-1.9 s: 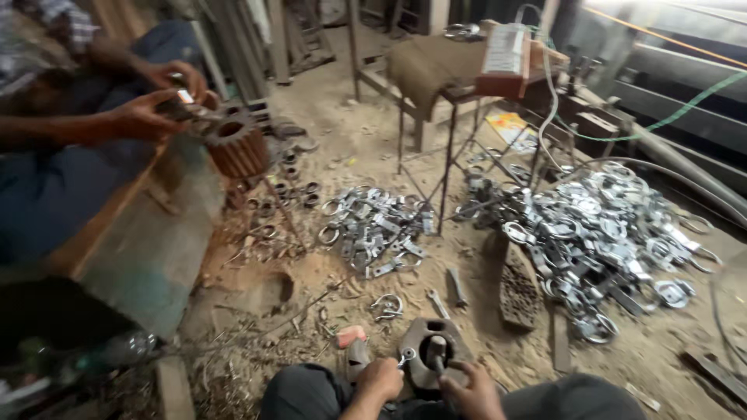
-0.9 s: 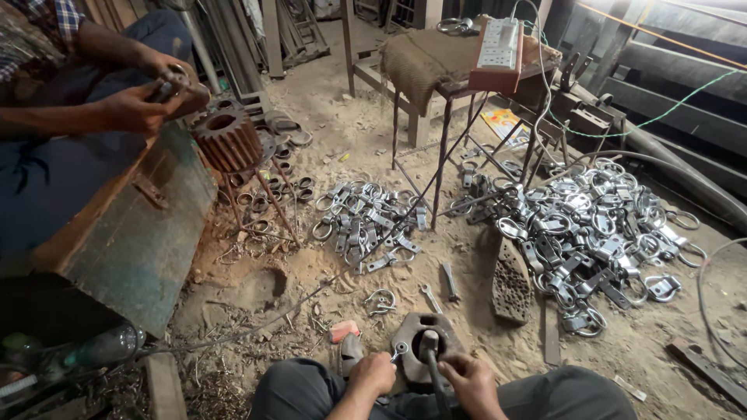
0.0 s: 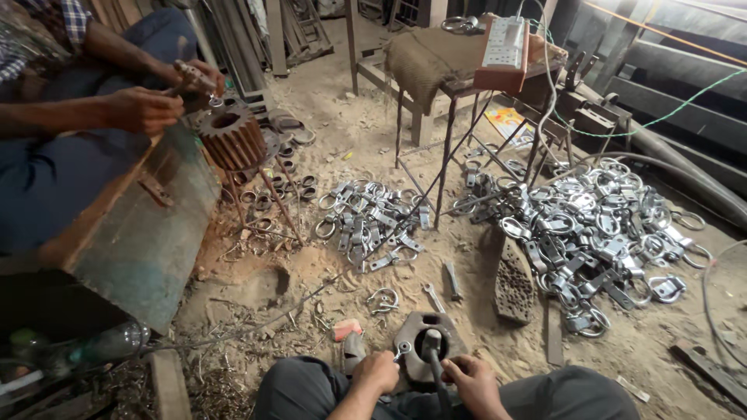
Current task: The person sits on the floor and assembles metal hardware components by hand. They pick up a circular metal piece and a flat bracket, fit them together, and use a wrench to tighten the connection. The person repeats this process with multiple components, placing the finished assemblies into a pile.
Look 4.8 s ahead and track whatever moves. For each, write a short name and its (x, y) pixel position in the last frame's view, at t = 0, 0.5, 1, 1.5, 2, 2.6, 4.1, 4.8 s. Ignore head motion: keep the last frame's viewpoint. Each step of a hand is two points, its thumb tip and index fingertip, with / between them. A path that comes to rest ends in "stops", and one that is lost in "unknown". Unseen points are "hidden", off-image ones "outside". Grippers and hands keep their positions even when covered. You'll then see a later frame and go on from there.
flat metal bracket: (400, 351) (400, 351) (400, 351) (401, 350) (397, 350) (368, 334) stops
left hand: (404, 362)/(395, 361) (403, 361)/(393, 361) (402, 361)/(394, 361) (401, 361)/(393, 360) (400, 359)/(391, 359) (378, 320)/(389, 323) (384, 326)/(394, 328) (380, 321)/(392, 326)
right hand: (438, 354)/(438, 361) (437, 355)/(437, 362) (435, 355)/(435, 363) (434, 354)/(435, 362) (430, 353)/(431, 362) (519, 321)/(495, 314) (523, 318)/(506, 319) (520, 314)/(495, 316)

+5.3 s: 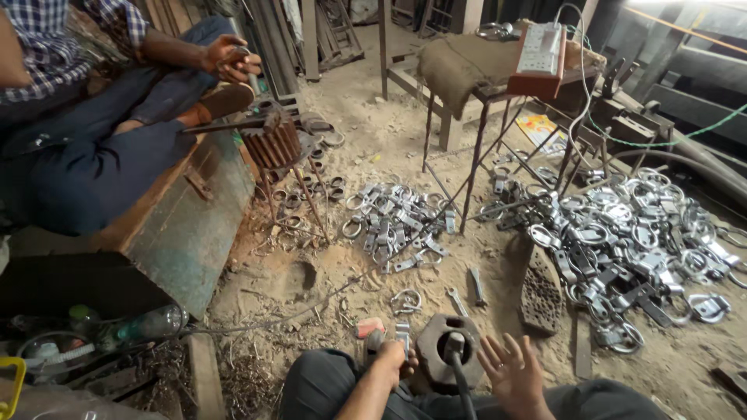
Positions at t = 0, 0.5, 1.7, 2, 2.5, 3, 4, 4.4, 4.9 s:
ball-peen hammer: (459, 373) (454, 371) (451, 351) (445, 360) (461, 364) (455, 371) stops
flat metal bracket: (403, 338) (415, 343) (424, 342) (421, 344) (415, 331) (432, 327) (465, 386) (462, 388) (459, 389)
left hand: (407, 324)/(421, 334) (411, 352)/(409, 348) (413, 355)/(413, 360) (412, 353)/(413, 359) (421, 329)/(427, 340) (433, 322)/(444, 339) (410, 309)/(418, 301) (425, 299)/(424, 290) (400, 296)/(403, 297)
right hand: (530, 327)/(499, 322) (430, 360)/(423, 396) (457, 384)/(462, 373) (451, 389)/(457, 386) (461, 391)/(470, 388) (456, 395)/(465, 386) (473, 364)/(470, 368) (471, 365)/(468, 370) (468, 369)/(466, 373)

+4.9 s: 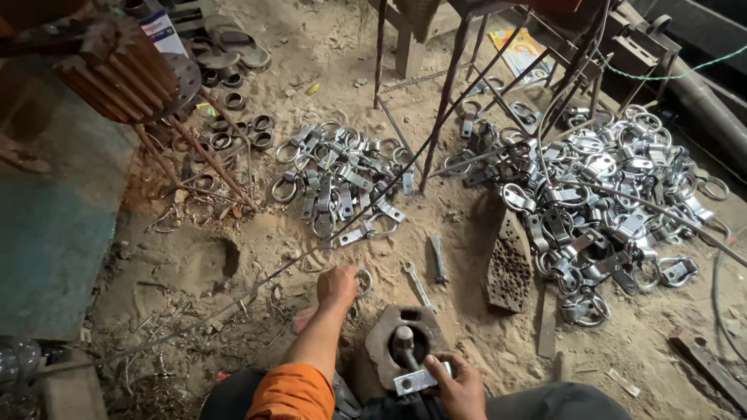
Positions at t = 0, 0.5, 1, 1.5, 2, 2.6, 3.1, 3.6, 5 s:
flat metal bracket: (419, 379) (416, 379) (417, 375) (424, 392) (432, 416) (426, 418) outside outside outside
metal shackle ring: (360, 280) (334, 264) (354, 281) (377, 300) (405, 323) (439, 346) (427, 365) (399, 352) (417, 370)
left hand: (350, 274)/(355, 273) (342, 252)/(344, 248) (346, 258)/(349, 260) (350, 264)/(349, 263) (385, 307)/(379, 298) (320, 399)/(306, 386) (387, 376)/(368, 365) (385, 344)/(381, 378) (402, 372)/(412, 377)
right hand: (429, 357)/(427, 358) (426, 356)/(425, 358) (422, 349)/(426, 350) (402, 321)/(408, 315) (426, 352)/(420, 320) (426, 346)/(412, 355) (420, 380)/(412, 395) (441, 369)/(429, 368) (423, 390)/(411, 374)

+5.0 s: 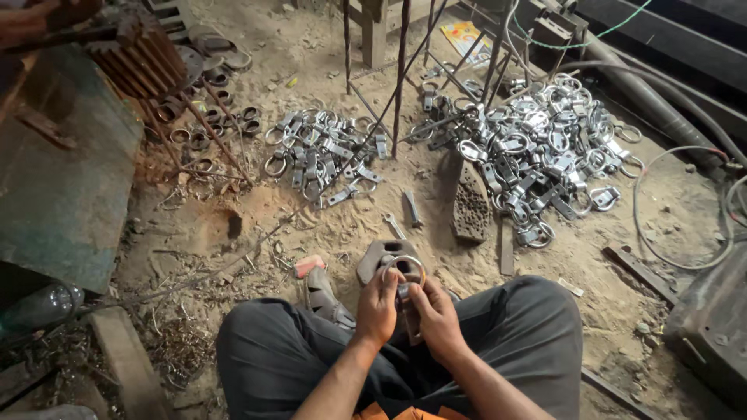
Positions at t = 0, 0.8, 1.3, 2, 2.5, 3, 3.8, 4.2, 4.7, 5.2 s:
flat metal bracket: (410, 315) (409, 298) (395, 313) (415, 322) (398, 321) (386, 311) (383, 312) (387, 310) stops
metal shackle ring: (405, 272) (399, 275) (387, 268) (422, 297) (400, 287) (377, 268) (374, 270) (378, 271) stops
left hand: (392, 272)/(401, 281) (403, 276)/(396, 272) (383, 270)/(393, 287) (410, 287)/(418, 309) (389, 279)/(397, 299) (365, 268)/(375, 286) (363, 267)/(379, 276) (371, 266)/(378, 279) (375, 265)/(389, 274) (387, 267)/(389, 277)
right hand: (411, 287)/(401, 280) (414, 288)/(409, 272) (423, 277)/(408, 274) (413, 291)/(405, 295) (409, 291)/(394, 291) (410, 298)/(401, 286) (415, 289)/(410, 282) (418, 285)/(418, 285) stops

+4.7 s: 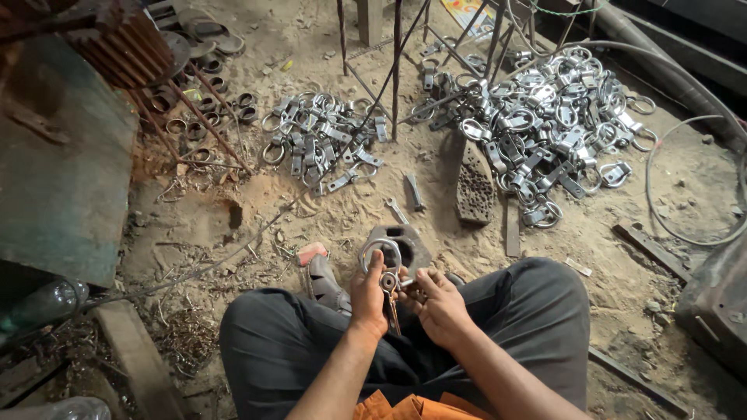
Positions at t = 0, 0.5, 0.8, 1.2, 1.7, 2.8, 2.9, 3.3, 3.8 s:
flat metal bracket: (391, 299) (393, 298) (398, 296) (402, 301) (403, 309) (403, 296) (403, 297) (394, 295) (399, 293)
metal shackle ring: (381, 257) (381, 258) (393, 260) (402, 259) (404, 258) (395, 257) (396, 258) (382, 252) (395, 256)
left hand: (377, 252)/(391, 261) (388, 255)/(391, 264) (402, 260)/(398, 273) (408, 263)/(412, 274) (410, 266)/(417, 273) (393, 261)/(404, 273) (391, 260)/(403, 271) (378, 254)/(393, 272) (396, 262)/(399, 261)
right hand: (423, 270)/(417, 272) (423, 269)/(417, 272) (425, 270)/(417, 268) (417, 265)/(411, 270) (418, 262)/(420, 264) (411, 269)/(413, 269) (412, 270)/(413, 268) (401, 287)/(399, 265) (412, 276)/(411, 252)

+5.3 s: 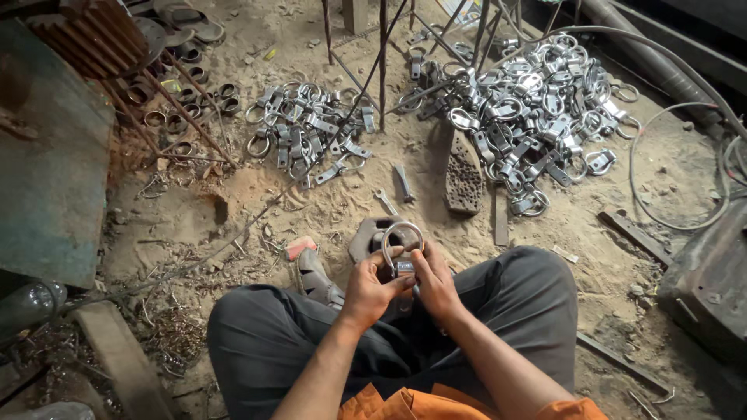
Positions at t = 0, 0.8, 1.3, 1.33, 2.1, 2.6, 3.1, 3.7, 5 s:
flat metal bracket: (404, 275) (408, 275) (411, 277) (411, 278) (382, 273) (382, 270) (376, 288) (362, 284) (369, 294)
metal shackle ring: (403, 241) (407, 245) (410, 249) (410, 250) (366, 241) (350, 245) (345, 251) (341, 251) (357, 255)
left hand: (412, 279)/(405, 251) (417, 288)/(408, 256) (415, 287)/(411, 260) (416, 288)/(412, 262) (382, 255)/(369, 247) (336, 239)/(361, 236) (327, 242)/(348, 238) (339, 239)/(339, 238) (353, 242)/(356, 246)
right hand: (416, 253)/(410, 247) (421, 243)/(419, 257) (438, 237)/(425, 261) (437, 239)/(424, 262) (388, 277)/(385, 271) (392, 266)/(389, 283) (381, 281)/(395, 305) (395, 276)/(389, 272) (380, 285)/(377, 275)

